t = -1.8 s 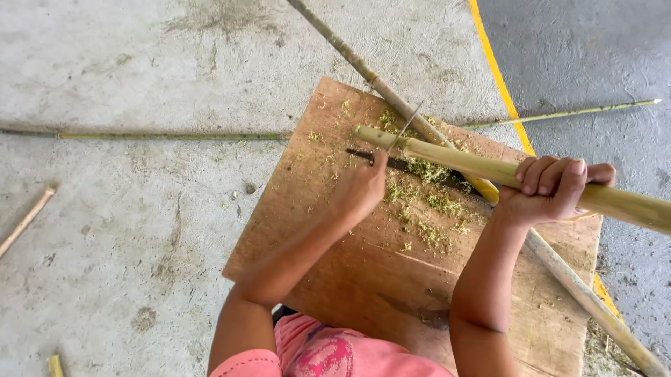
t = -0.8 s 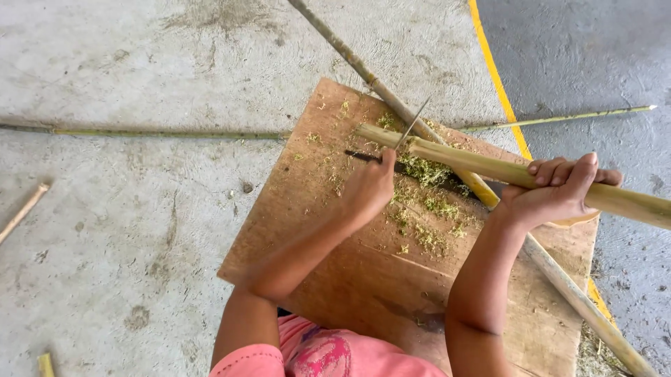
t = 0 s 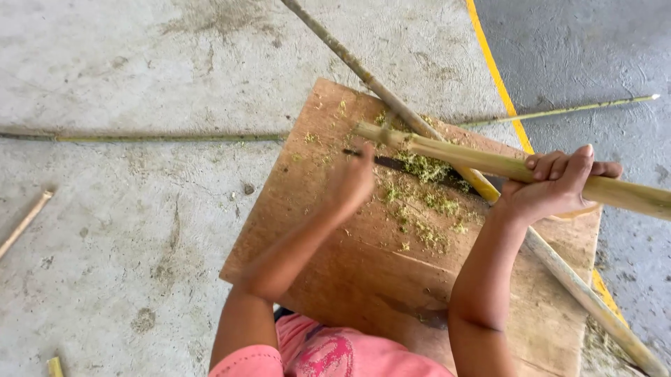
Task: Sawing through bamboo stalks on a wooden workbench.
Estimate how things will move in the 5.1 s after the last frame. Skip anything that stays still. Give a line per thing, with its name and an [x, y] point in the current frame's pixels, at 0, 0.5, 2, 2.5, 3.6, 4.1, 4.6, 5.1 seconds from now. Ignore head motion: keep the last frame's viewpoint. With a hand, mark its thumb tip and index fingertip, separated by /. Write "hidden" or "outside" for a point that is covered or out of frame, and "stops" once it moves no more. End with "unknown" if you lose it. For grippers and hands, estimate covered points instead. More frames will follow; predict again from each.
pale scraped bamboo stalk: [514, 169] [515, 169] [524, 168] [520, 176] [530, 174] stops
yellow-handled knife: [373, 145] [368, 143] [367, 135] [372, 136] [365, 137] [385, 140] [379, 138] [360, 140]
left hand: [364, 165]/[366, 148] [364, 161]/[361, 151] [364, 153]/[362, 143] [368, 150]/[365, 144] [365, 153]/[359, 144] [376, 160]/[375, 154] [370, 155]/[370, 149] [354, 154]/[353, 151]
right hand: [590, 151]/[594, 167] [589, 153]/[601, 167] [613, 156]/[607, 166] [610, 185]/[589, 194] [620, 167]/[600, 185] [617, 166]/[601, 180] [616, 166]/[598, 183] [622, 169]/[601, 185]

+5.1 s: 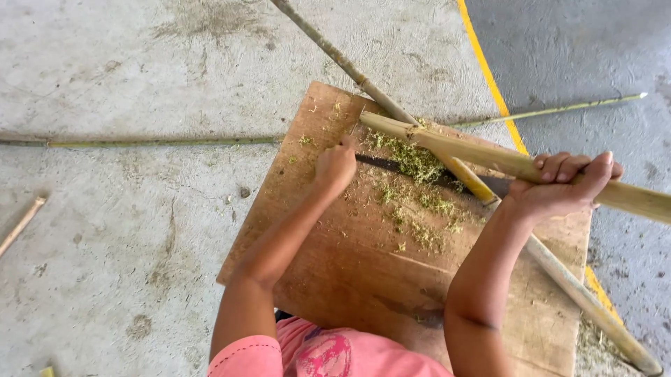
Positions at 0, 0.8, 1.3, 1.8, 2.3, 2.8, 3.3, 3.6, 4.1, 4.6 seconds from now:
pale scraped bamboo stalk: [519, 167] [516, 167] [509, 161] [507, 162] [508, 170] [508, 167] [503, 171] [509, 161] stops
yellow-handled knife: [351, 136] [347, 130] [345, 123] [342, 130] [367, 140] [342, 129] [386, 139] [362, 133] [364, 132] [353, 126]
left hand: [346, 150]/[345, 148] [346, 144]/[340, 131] [345, 139]/[340, 131] [343, 144]/[338, 140] [362, 161]/[360, 145] [341, 143]/[338, 135] [376, 159]/[377, 149] [361, 147]/[356, 123] [359, 153]/[356, 134] [355, 141]/[350, 134]
right hand: [608, 160]/[588, 177] [607, 152]/[590, 169] [567, 161]/[571, 158] [582, 155]/[577, 175] [582, 172]/[582, 184] [580, 172]/[577, 182] [573, 175]/[572, 190] [586, 153]/[583, 175] [585, 154]/[579, 179] [585, 152]/[578, 179]

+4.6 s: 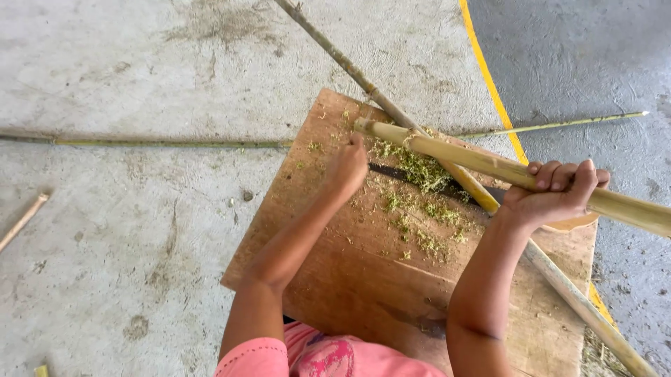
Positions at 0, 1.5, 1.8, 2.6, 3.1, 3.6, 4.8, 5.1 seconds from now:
pale scraped bamboo stalk: [514, 173] [507, 169] [502, 162] [505, 164] [505, 154] [508, 164] [517, 167] [518, 168]
yellow-handled knife: [360, 133] [384, 142] [373, 132] [379, 135] [361, 129] [382, 136] [359, 121] [356, 122]
left hand: [361, 147]/[356, 140] [377, 163]/[378, 145] [366, 155]/[366, 137] [375, 157]/[373, 144] [362, 140]/[354, 132] [378, 155]/[375, 144] [361, 134]/[352, 124] [355, 137]/[352, 131]
right hand: [587, 164]/[579, 190] [575, 156]/[571, 177] [583, 153]/[578, 171] [590, 157]/[575, 174] [593, 156]/[584, 152] [608, 182]/[577, 195] [607, 166]/[585, 187] [607, 167]/[588, 188]

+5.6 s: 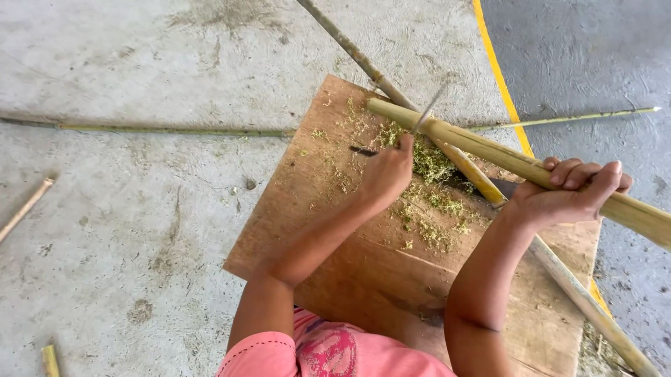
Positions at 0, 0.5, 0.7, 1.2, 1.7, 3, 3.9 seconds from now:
yellow-handled knife: [413, 132] [382, 123] [412, 126] [415, 129] [354, 118] [389, 119] [403, 141]
left hand: [400, 151]/[397, 144] [383, 150]/[383, 135] [398, 144]/[395, 135] [411, 150]/[409, 127] [363, 136]/[357, 128] [390, 154]/[388, 128] [392, 156]/[390, 147]
right hand: [617, 167]/[593, 186] [639, 183]/[618, 171] [640, 182]/[611, 174] [635, 181]/[594, 182] [640, 210]/[618, 170] [621, 173]/[611, 189] [639, 183]/[609, 201]

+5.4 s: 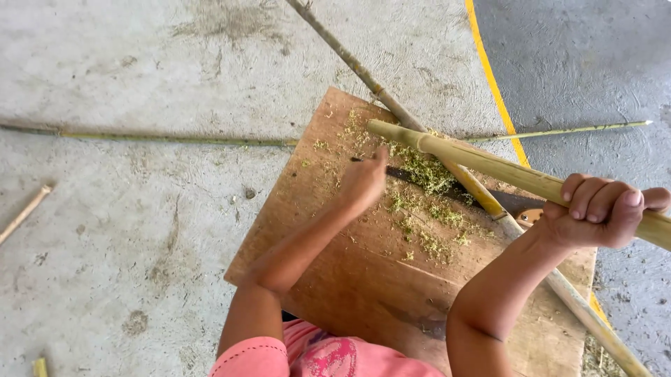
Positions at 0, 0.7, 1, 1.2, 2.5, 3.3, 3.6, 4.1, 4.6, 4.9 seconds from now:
pale scraped bamboo stalk: [524, 178] [531, 183] [529, 187] [526, 182] [532, 187] [500, 172] [446, 169] [214, 157] [219, 216] [236, 247]
yellow-handled knife: [386, 145] [358, 149] [373, 142] [390, 148] [358, 144] [405, 138] [405, 144] [228, 129] [224, 208] [239, 242]
long gray-yellow bamboo stalk: [494, 207] [494, 207] [494, 207] [494, 207] [494, 207] [494, 207] [494, 207] [494, 207] [487, 181] [490, 183]
left hand: [374, 162]/[373, 150] [358, 163]/[355, 157] [372, 160]/[370, 151] [378, 159]/[376, 153] [362, 157]/[359, 147] [421, 172]/[402, 135] [394, 176]/[395, 143] [235, 149]/[225, 137] [233, 219]/[221, 212] [245, 249]/[236, 243]
right hand: [633, 194]/[632, 207] [642, 204]/[642, 207] [624, 209]/[626, 222] [622, 208]/[623, 223] [613, 235]/[623, 233] [564, 154]/[543, 171] [464, 142]/[450, 153] [449, 160]/[454, 158] [464, 170]/[480, 155] [464, 176]/[477, 160]

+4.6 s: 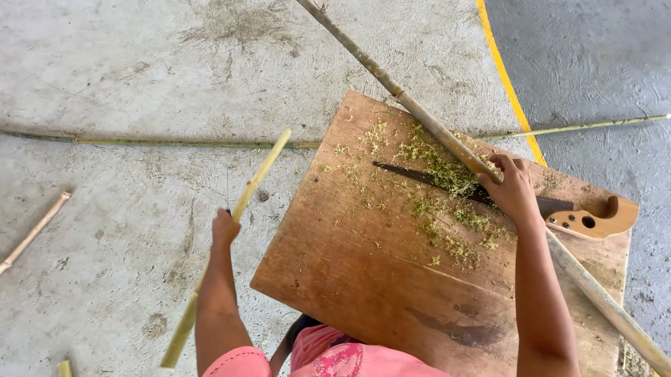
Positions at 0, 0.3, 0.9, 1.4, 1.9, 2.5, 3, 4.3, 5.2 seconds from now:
pale scraped bamboo stalk: [228, 228] [245, 259] [257, 261] [257, 261] [257, 261] [257, 261] [257, 261] hidden hidden
yellow-handled knife: [228, 210] [244, 244] [238, 251] [276, 173] [403, 228] [413, 239] stops
wooden-handled hand saw: [484, 194] [484, 194] [484, 194] [484, 194] [502, 195] [505, 197] [511, 195] [576, 139] [496, 126]
long gray-yellow bamboo stalk: [508, 194] [511, 194] [521, 207] [521, 207] [521, 207] [521, 207] [509, 209] [439, 171] [418, 168]
left hand: [237, 222]/[225, 215] [249, 252]/[240, 246] [243, 256]/[235, 252] [281, 179]/[276, 176] [403, 234]/[398, 223] [416, 242]/[416, 222] [469, 179]/[476, 166] [373, 137]/[386, 135] [344, 124]/[334, 121]
right hand: [478, 175]/[494, 160] [478, 182]/[491, 165] [544, 211]/[562, 201] [544, 212]/[565, 199] [552, 225]/[560, 196] [556, 242]/[567, 208] [560, 235]/[571, 201] [557, 203]/[567, 194] [479, 184]/[475, 173]

